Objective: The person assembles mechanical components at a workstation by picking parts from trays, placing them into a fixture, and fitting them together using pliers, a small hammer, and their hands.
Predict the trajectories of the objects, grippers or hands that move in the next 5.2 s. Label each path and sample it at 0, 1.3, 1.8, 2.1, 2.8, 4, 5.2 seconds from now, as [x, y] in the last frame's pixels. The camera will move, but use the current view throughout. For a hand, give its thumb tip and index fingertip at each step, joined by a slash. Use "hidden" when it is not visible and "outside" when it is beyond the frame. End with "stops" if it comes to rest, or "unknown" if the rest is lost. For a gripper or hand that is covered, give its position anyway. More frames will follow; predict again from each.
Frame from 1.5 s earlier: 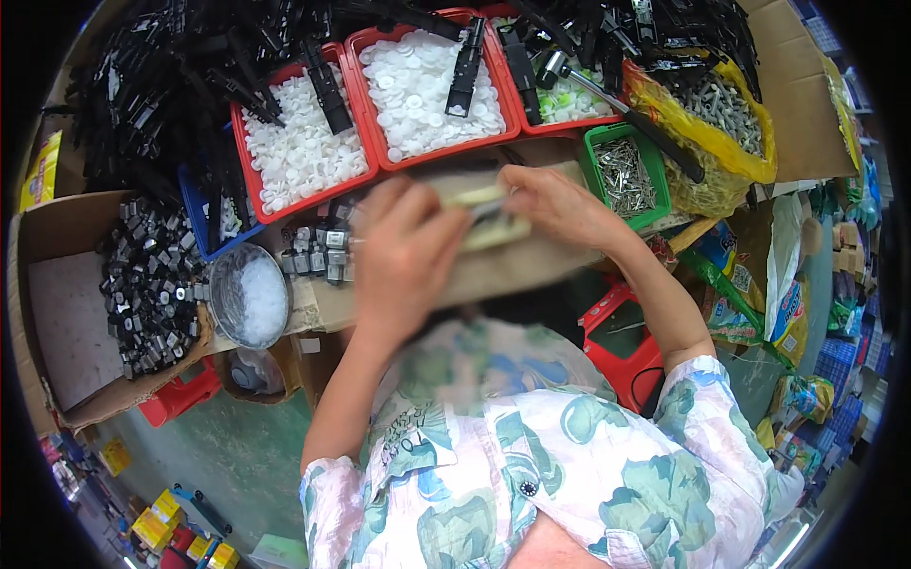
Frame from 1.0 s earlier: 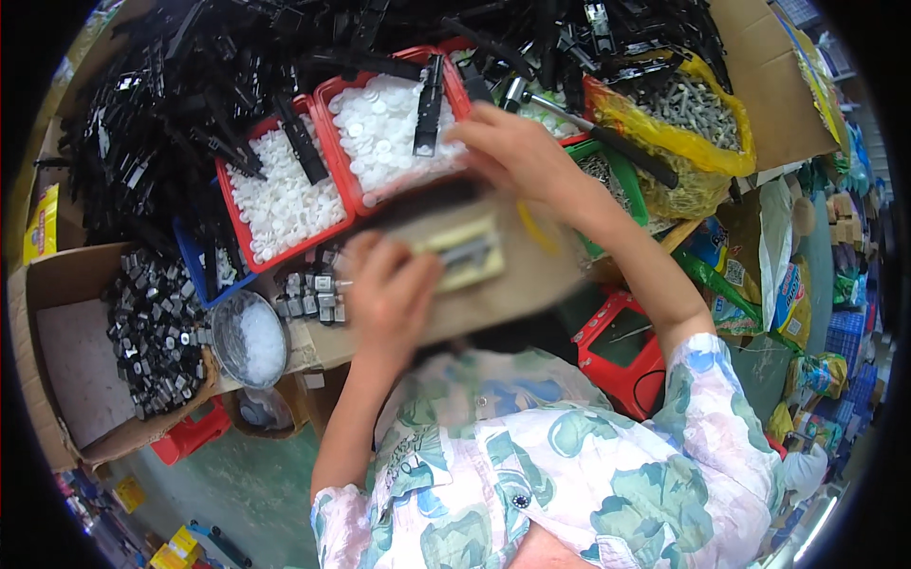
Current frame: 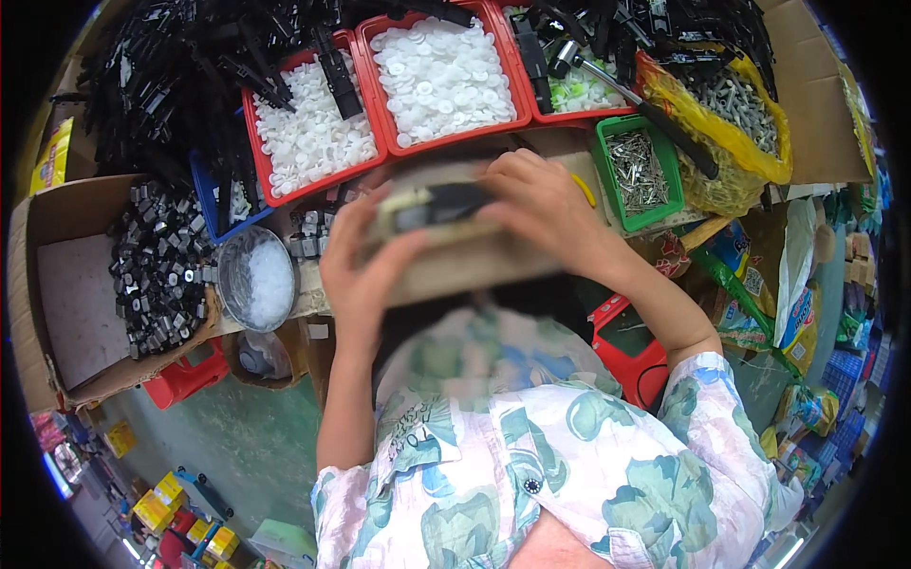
small hammer with black grip: [632, 101] [644, 105] [559, 212] [557, 213] [557, 206] [564, 217] [635, 126]
cream rectangular fixture: [444, 216] [476, 206] [475, 207] [474, 201] [460, 206] [467, 205] [459, 215]
black plastic gearbox cover: [447, 203] [474, 200] [476, 195] [476, 191] [459, 199] [481, 195] [426, 227]
black plastic gearbox housing: [447, 212] [473, 204] [475, 199] [476, 195] [458, 203] [480, 199] [425, 231]
left hand: [419, 240]/[388, 190] [476, 271]/[444, 203] [482, 266]/[445, 199] [484, 262]/[446, 197] [494, 278]/[466, 222] [462, 236]/[461, 211] [445, 239]/[428, 202]
right hand: [481, 227]/[478, 194] [632, 102]/[643, 95] [563, 240]/[576, 226] [567, 247]/[584, 238] [541, 239]/[562, 224] [579, 237]/[594, 225] [570, 208]/[571, 200]

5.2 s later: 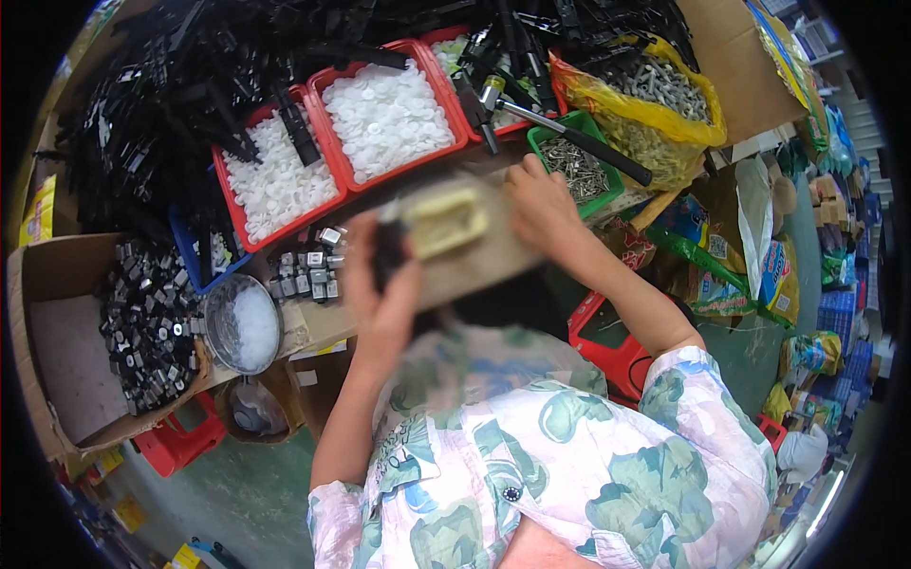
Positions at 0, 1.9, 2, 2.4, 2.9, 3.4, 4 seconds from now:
yellow-handled pliers: [510, 182] [512, 234] [512, 235] [520, 279] [506, 207] [493, 207] [488, 207]
black plastic gearbox cover: [389, 250] [430, 243] [430, 243] [430, 330] hidden hidden hidden
black plastic gearbox housing: [389, 255] [431, 247] [430, 248] [430, 334] hidden hidden hidden
left hand: [407, 259]/[387, 228] [437, 248]/[428, 226] [440, 249]/[430, 225] [444, 290]/[473, 301] [349, 379]/[344, 376] [234, 248]/[227, 252] [245, 264]/[250, 266]
right hand: [517, 213]/[517, 205] [521, 258]/[497, 244] [519, 256]/[499, 244] [519, 284]/[513, 277] [524, 228]/[515, 210] [513, 237]/[506, 204] [496, 229]/[485, 197]

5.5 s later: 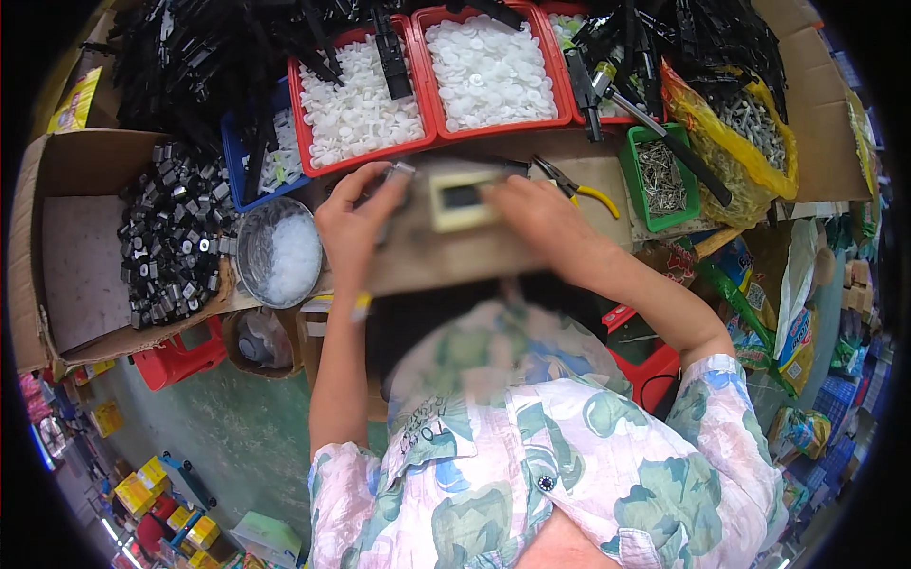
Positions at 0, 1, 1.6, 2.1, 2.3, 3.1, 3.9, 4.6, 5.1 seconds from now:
black plastic gearbox housing: [481, 193] [451, 185] [467, 192] [489, 199] stops
small silver motor: [400, 172] [426, 178] [442, 193] [463, 199] stops
small white plastic gear: hidden hidden hidden hidden hidden hidden [356, 95] [421, 130] [429, 133]
thin metal pin: hidden hidden hidden hidden hidden hidden [650, 164] [443, 121] [435, 131]
left hand: [402, 192]/[385, 166] [428, 205]/[414, 186] [443, 209]/[438, 197] [437, 206]/[432, 205] [436, 202]/[430, 208] [376, 121]/[361, 118] [369, 95]/[366, 94] [396, 123]/[398, 122] [412, 140]/[415, 137]
right hand: [503, 228]/[497, 216] [455, 216]/[444, 190] [465, 218]/[457, 198] [603, 205]/[608, 185] [651, 194]/[655, 183] [647, 185]/[654, 181] [646, 171]/[650, 166] [462, 145]/[470, 135] [458, 158]/[463, 149]

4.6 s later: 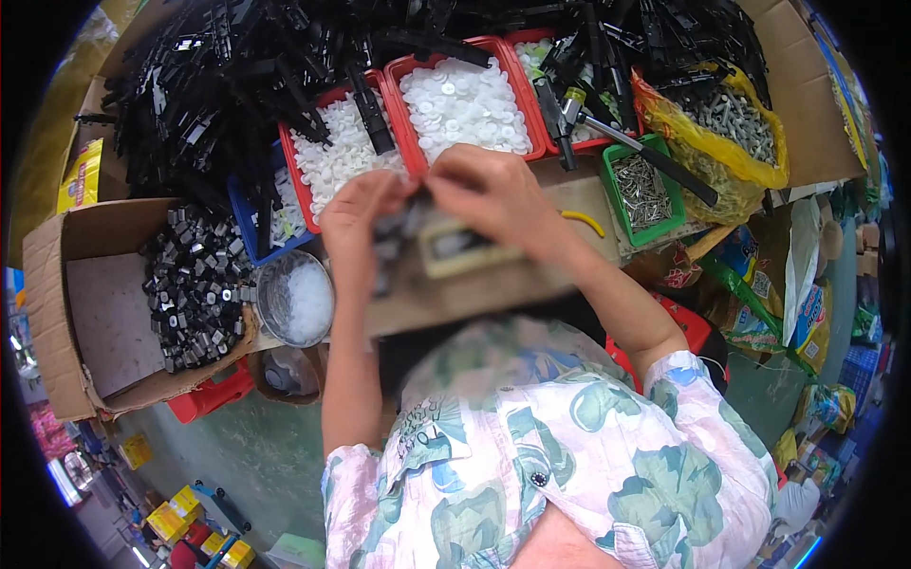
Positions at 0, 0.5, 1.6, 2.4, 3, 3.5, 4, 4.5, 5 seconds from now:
cream rectangular fixture: [478, 246] [478, 246] [478, 246] [465, 238] [493, 245] [513, 232] stops
small white plastic gear: [408, 179] [415, 183] [462, 233] hidden hidden hidden hidden hidden hidden
white plastic gear: hidden hidden hidden hidden hidden hidden hidden [462, 161] [497, 190]
left hand: [384, 177]/[387, 174] [401, 192]/[403, 187] [466, 257]/[452, 233] [470, 272]/[468, 249] [453, 255]/[451, 230] [470, 139]/[476, 121] [461, 136]/[462, 126] [453, 166]/[457, 158] [483, 201]/[483, 192]
right hand: [443, 197]/[449, 187] [443, 206]/[446, 196] [479, 240]/[478, 228] [485, 241]/[485, 233] [384, 520]/[368, 494] [543, 342]/[540, 316] [630, 212]/[636, 207] [630, 206]/[637, 203] [632, 205]/[637, 201]

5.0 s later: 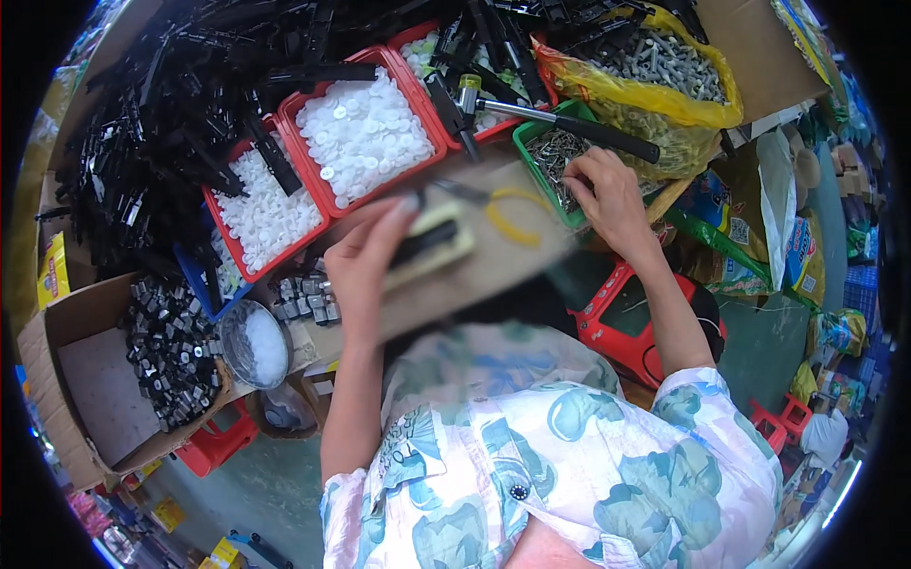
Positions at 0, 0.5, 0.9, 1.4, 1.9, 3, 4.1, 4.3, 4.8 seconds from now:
cream rectangular fixture: [419, 252] [419, 252] [419, 252] [419, 252] [419, 252] [376, 258] [417, 239] stops
white plastic gear: [411, 203] [441, 204] [445, 209] [433, 219] [411, 246] [388, 254] hidden hidden hidden
thin metal pin: [567, 179] [459, 210] [453, 212] [442, 223] hidden hidden hidden hidden hidden
thin metal pin: hidden hidden hidden hidden hidden hidden hidden [566, 172] [447, 170]
left hand: [399, 218]/[400, 208] [420, 220]/[422, 209] [427, 229]/[426, 215] [422, 235]/[423, 226] [403, 278]/[394, 271] [415, 288]/[410, 268] [409, 56]/[407, 48] [408, 53]/[402, 54] [399, 178]/[410, 188]
right hand: [568, 182]/[574, 177] [466, 227]/[477, 221] [458, 227]/[471, 218] [450, 240]/[460, 230] [430, 254]/[431, 245] [425, 259]/[423, 250] [567, 181]/[569, 178] [568, 179]/[568, 174] [468, 188]/[463, 176]

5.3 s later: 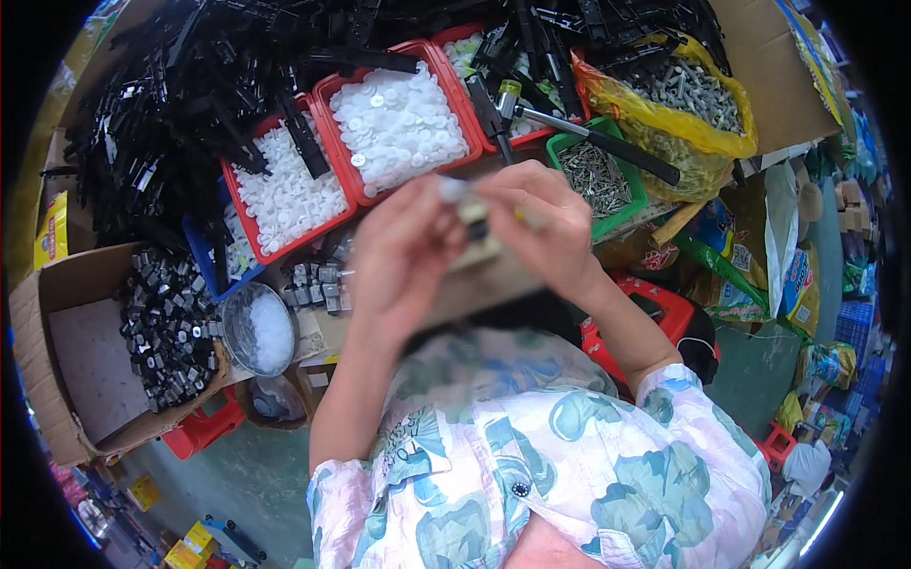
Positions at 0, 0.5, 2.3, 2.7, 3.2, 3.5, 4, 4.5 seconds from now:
cream rectangular fixture: [470, 239] [470, 239] [414, 247] [436, 245] [432, 242] [426, 247] [416, 249] [414, 251]
white plastic gear: [451, 189] [460, 198] [429, 241] hidden hidden hidden hidden hidden
left hand: [430, 192]/[444, 202] [436, 200]/[449, 201] [436, 282]/[437, 258] [425, 284]/[428, 263] [433, 282]/[434, 260] [436, 285]/[437, 260] [431, 283]/[432, 259] [444, 284]/[444, 260]
right hand: [479, 215]/[479, 202] [480, 219]/[480, 205] [447, 248]/[446, 243] [514, 201]/[513, 186] [683, 76]/[698, 79] [692, 65]/[698, 67] [469, 273]/[462, 254] [475, 276]/[451, 263]

